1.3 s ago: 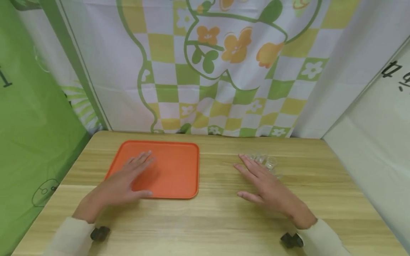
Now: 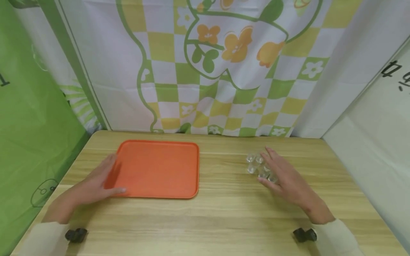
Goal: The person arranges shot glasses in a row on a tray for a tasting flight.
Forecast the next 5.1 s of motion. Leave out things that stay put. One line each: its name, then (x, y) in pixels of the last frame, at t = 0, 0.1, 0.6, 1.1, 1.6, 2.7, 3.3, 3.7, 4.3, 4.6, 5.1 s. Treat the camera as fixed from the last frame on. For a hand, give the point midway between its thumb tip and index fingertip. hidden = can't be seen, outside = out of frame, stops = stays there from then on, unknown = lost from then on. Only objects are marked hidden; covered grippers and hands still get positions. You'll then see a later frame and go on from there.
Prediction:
clear shot glass: (273, 178) (273, 178) (273, 178) (273, 178) (273, 178) (275, 178) (271, 180) (264, 184) (242, 184) (233, 179) (219, 174)
left hand: (127, 169) (126, 170) (123, 175) (121, 177) stops
right hand: (262, 165) (264, 164) (269, 161) (272, 161) (275, 165) (272, 177) (267, 181) (260, 185) (241, 185) (231, 182) (217, 175)

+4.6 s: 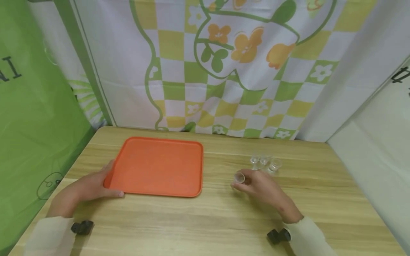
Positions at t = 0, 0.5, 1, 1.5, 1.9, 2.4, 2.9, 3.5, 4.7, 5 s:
clear shot glass: (239, 180) (225, 174) (212, 170) (202, 167) (193, 165) (180, 159) (168, 156) (157, 153) (142, 153) (141, 152)
right hand: (236, 182) (222, 175) (209, 172) (200, 171) (191, 169) (178, 164) (165, 161) (155, 158) (141, 156) (141, 154)

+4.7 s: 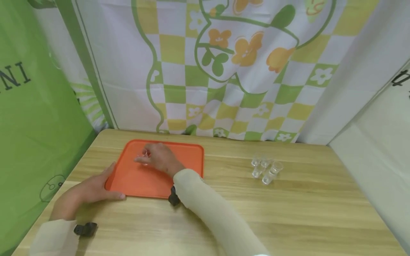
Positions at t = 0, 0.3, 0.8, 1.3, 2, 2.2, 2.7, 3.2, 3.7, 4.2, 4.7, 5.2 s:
right hand: (143, 159) (142, 157) (142, 158) (145, 160) (150, 165) (156, 166) (178, 162) (214, 163) (259, 162) (271, 168) (272, 170) (271, 172)

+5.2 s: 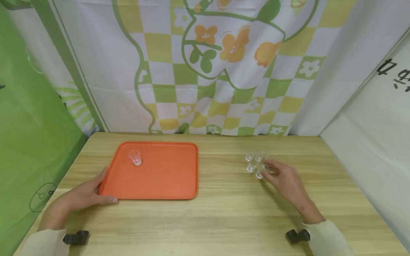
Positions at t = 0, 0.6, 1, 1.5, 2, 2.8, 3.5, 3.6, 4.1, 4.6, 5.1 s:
clear shot glass: (261, 171) (261, 173) (261, 172) (251, 174) (229, 170) (211, 167) (197, 163) (195, 163) (185, 163) (176, 163) (166, 163)
right hand: (264, 167) (264, 169) (264, 169) (254, 170) (232, 165) (212, 161) (198, 160) (196, 160) (186, 159) (176, 160) (167, 159)

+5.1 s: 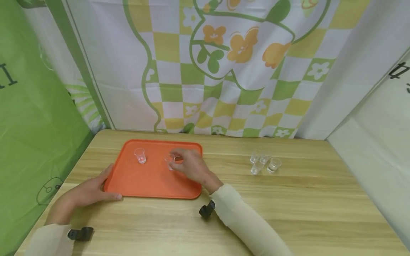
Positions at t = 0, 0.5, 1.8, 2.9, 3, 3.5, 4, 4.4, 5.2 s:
clear shot glass: (171, 162) (164, 161) (153, 158) stops
right hand: (172, 158) (165, 156) (154, 153) (152, 153) (152, 153) (152, 154) (157, 154) (166, 153) (184, 156)

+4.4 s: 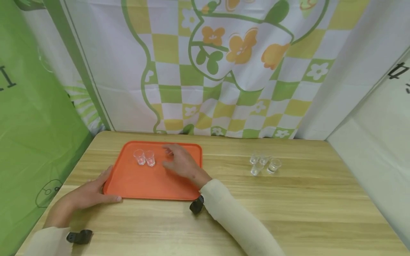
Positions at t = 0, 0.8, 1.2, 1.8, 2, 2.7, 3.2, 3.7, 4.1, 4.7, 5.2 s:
right hand: (166, 154) (184, 157) (199, 159) (224, 160) (233, 159) (261, 153) (272, 154) (275, 158) (275, 161) stops

